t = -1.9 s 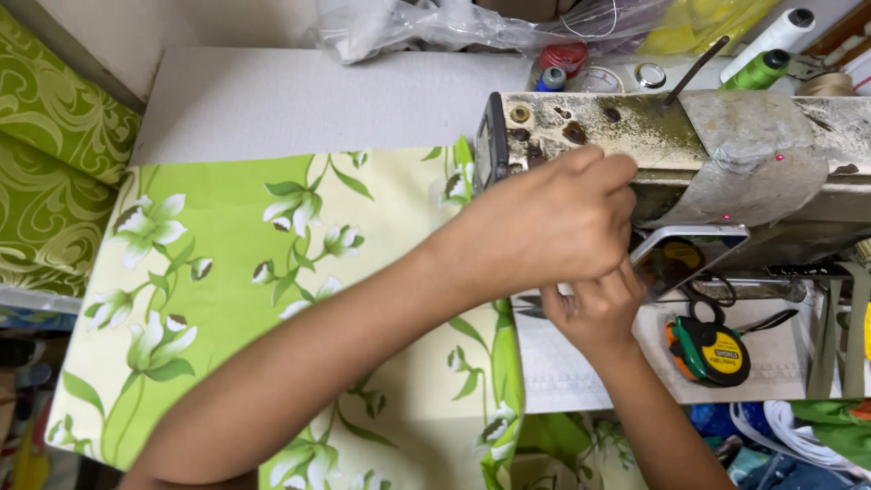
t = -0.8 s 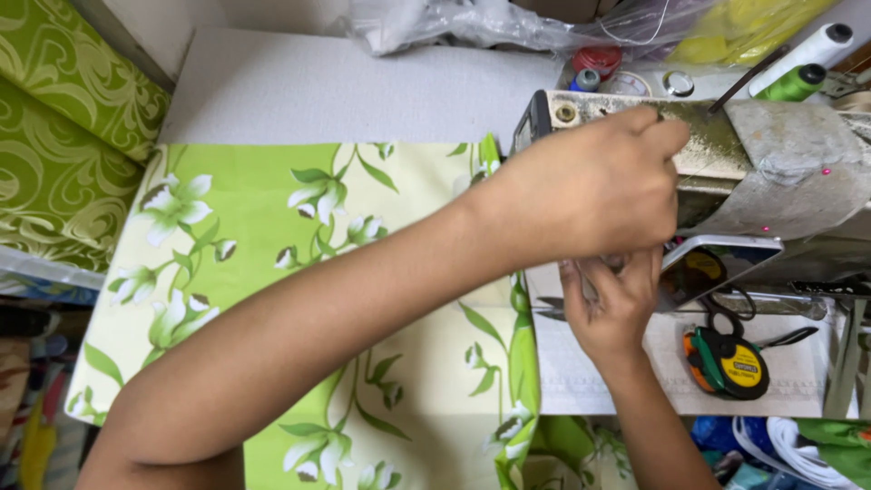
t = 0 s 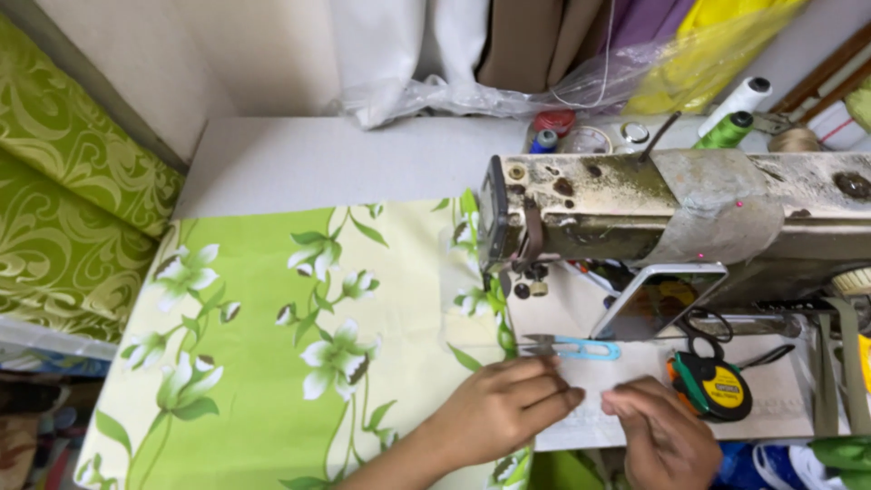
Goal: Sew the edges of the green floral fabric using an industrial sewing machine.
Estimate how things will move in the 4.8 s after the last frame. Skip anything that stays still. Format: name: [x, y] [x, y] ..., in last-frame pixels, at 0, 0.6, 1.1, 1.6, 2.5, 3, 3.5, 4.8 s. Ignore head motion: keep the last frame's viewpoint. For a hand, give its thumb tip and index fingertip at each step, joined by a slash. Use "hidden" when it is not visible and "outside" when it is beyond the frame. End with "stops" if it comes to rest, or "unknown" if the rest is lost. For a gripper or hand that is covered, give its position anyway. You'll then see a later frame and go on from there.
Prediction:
blue thread snips: [572, 347] [572, 356] [494, 419] [555, 361] [589, 327] stops
thin green sewing thread: [593, 396] [470, 386] [464, 392] [467, 397] [472, 381] [468, 362] [487, 362] [466, 343]
left hand: [566, 400]/[575, 395] [462, 381]/[467, 384] [458, 391]/[461, 393] [466, 395]/[469, 399] [458, 385]/[458, 387] [462, 363]/[459, 370] [494, 374]/[488, 368] [440, 357]/[436, 362]
right hand: [620, 394]/[607, 395] [586, 376]/[575, 359] [505, 402]/[487, 445] [542, 360]/[554, 353] unknown

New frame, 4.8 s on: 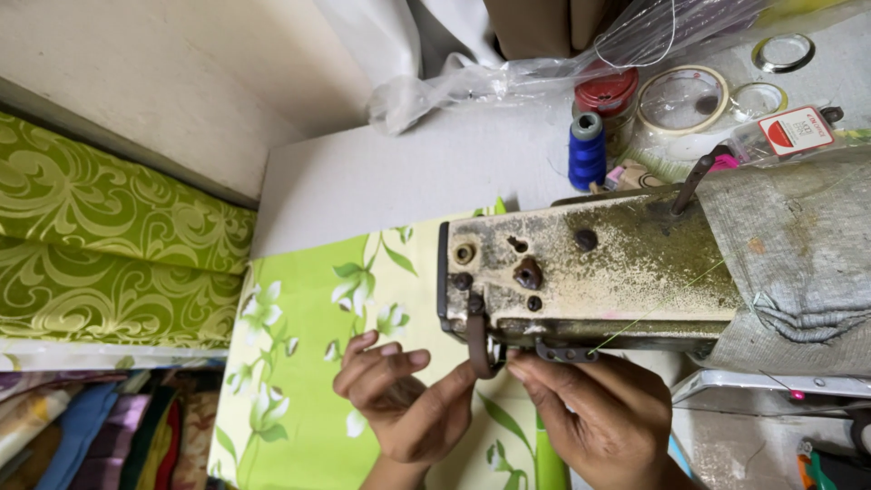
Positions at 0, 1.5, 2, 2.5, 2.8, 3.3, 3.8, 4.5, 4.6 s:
green and cream floral fabric: [340, 374] [340, 374] [340, 374] [340, 374] [340, 374] [340, 374] [340, 374] [426, 313] [424, 332]
thin green sewing thread: [504, 357] [491, 380] [533, 308] [559, 303] [523, 371] [576, 362] [468, 276] hidden hidden
left hand: [473, 371]/[468, 376] [460, 395]/[475, 412] [452, 319]/[453, 332] [510, 285]/[536, 303] [496, 387]/[514, 393] [545, 349]/[543, 353] [448, 260]/[453, 265] [351, 179]/[342, 161] [345, 194]/[337, 176]
right hand: [521, 371]/[522, 356] [514, 413]/[495, 380] [611, 279]/[609, 276] [589, 309]/[591, 311] [555, 357]/[545, 341] [614, 373]/[599, 361] [603, 376]/[613, 367] outside outside

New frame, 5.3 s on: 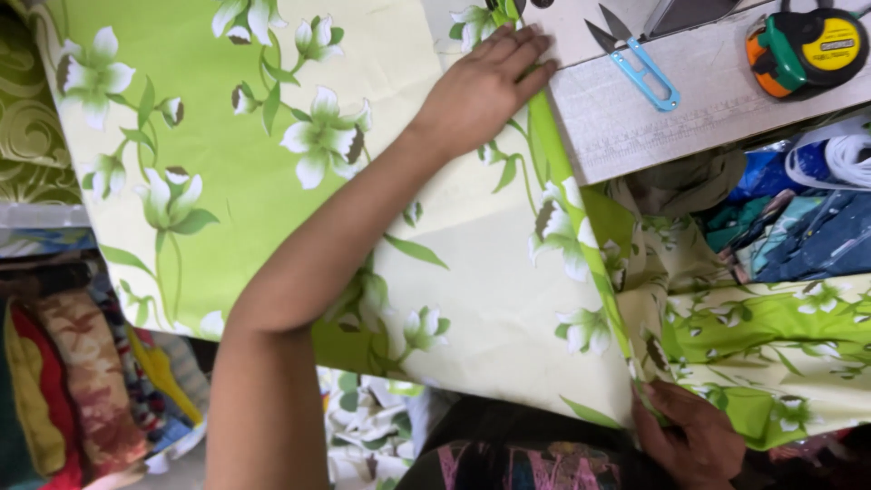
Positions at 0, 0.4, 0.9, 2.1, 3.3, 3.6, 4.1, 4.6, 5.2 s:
green and cream floral fabric: [333, 157] [318, 161] [318, 160] [332, 179] [334, 177] [338, 178] [352, 176] [340, 134] [340, 134]
left hand: [522, 88]/[550, 66] [607, 290]/[601, 294] [646, 356]/[639, 321] [433, 11]/[456, 22] outside outside outside [529, 105]/[517, 123] [642, 97]/[630, 102]
right hand: [639, 410]/[652, 383] [622, 391]/[626, 398] [629, 284]/[602, 275] [620, 271]/[586, 269] [602, 263]/[592, 249] [608, 282]/[603, 248] [647, 304]/[615, 252] [653, 105]/[654, 42] [683, 91]/[675, 79]

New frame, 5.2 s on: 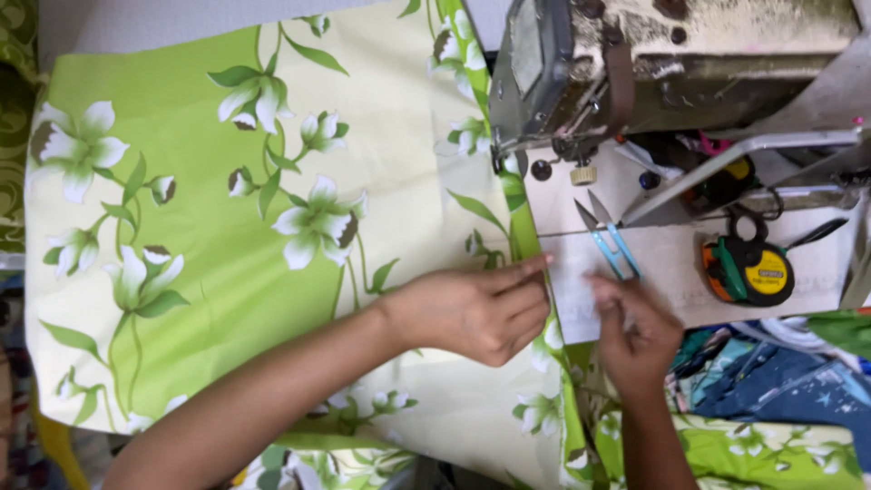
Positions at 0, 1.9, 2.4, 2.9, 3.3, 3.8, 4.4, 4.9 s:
thin green sewing thread: [565, 265] hidden hidden hidden hidden [543, 241] [537, 247] [533, 251]
left hand: [544, 310]/[539, 301] [406, 155]/[438, 155] [456, 172]/[458, 175] [479, 197]/[479, 208] [460, 199]/[462, 220] [488, 220]/[478, 228] stops

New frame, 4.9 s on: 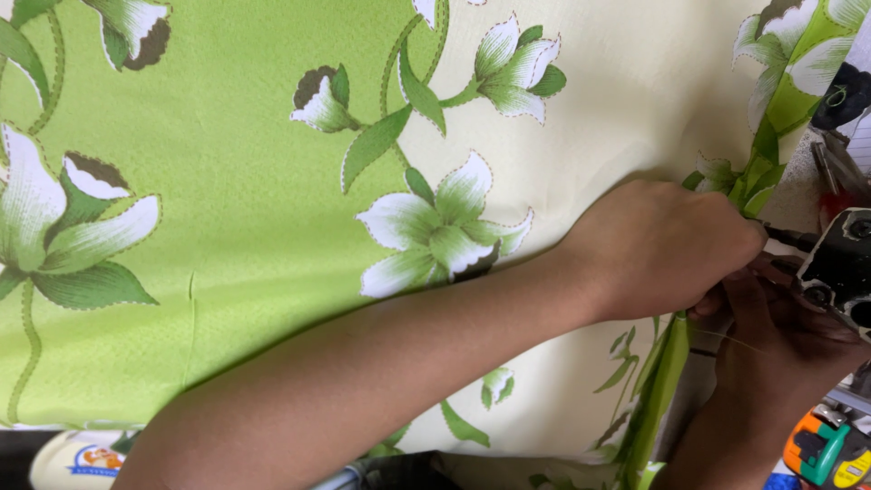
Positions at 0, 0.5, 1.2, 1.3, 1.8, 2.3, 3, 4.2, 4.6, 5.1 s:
left hand: [700, 267]/[694, 278] [700, 268]/[688, 284] [699, 270]/[692, 281] [697, 270]/[691, 278] [698, 264]/[691, 281] [692, 245]/[699, 264] [699, 241]/[711, 258] [711, 255]/[711, 248] [731, 260]/[730, 257] [729, 248]/[733, 247]
right hand: [731, 258]/[737, 266] [729, 259]/[739, 268] [726, 255]/[740, 260] [726, 255]/[741, 262] [732, 254]/[737, 282] [734, 259]/[737, 292] [736, 253]/[759, 246] [681, 272]/[700, 258] [682, 260]/[733, 251] [662, 251]/[717, 239]

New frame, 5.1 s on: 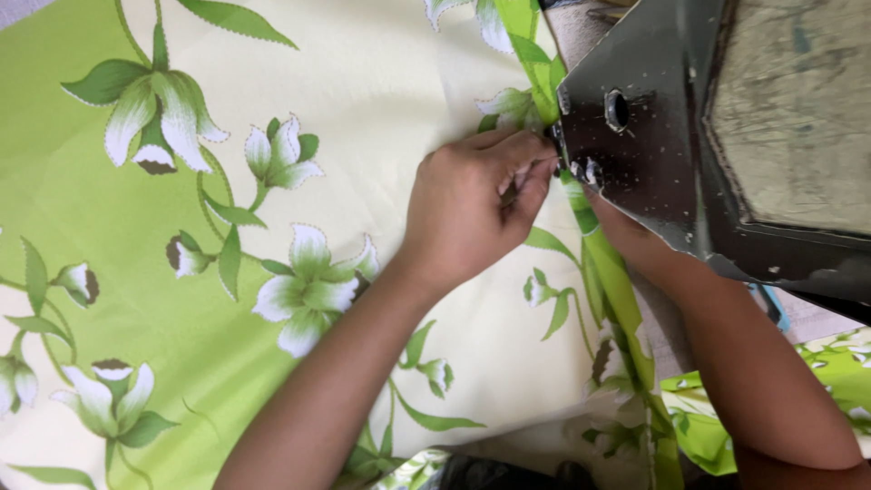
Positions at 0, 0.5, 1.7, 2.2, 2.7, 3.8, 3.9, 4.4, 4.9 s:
green and cream floral fabric: [310, 283] [310, 283] [310, 283] [310, 283] [290, 296] [295, 321] [291, 310] [290, 315] [274, 316]
blue thread snips: [769, 302] [769, 302] [769, 302] [769, 302] [769, 302] [769, 302] [769, 302] [667, 270] [439, 286]
left hand: [551, 162]/[558, 157] [543, 157]/[545, 170] [552, 160]/[561, 160] [526, 140]/[537, 142] [516, 174]/[470, 67] [471, 190]/[493, 160] [443, 182]/[435, 149] [425, 207]/[374, 151] [415, 228]/[363, 172]
right hand: [552, 181]/[594, 139] [565, 171]/[590, 134] [590, 181]/[606, 129] [593, 183]/[617, 136] [639, 202]/[652, 176] [611, 293]/[634, 271] [691, 243]/[731, 211] [698, 236]/[672, 190] [493, 236]/[501, 227]

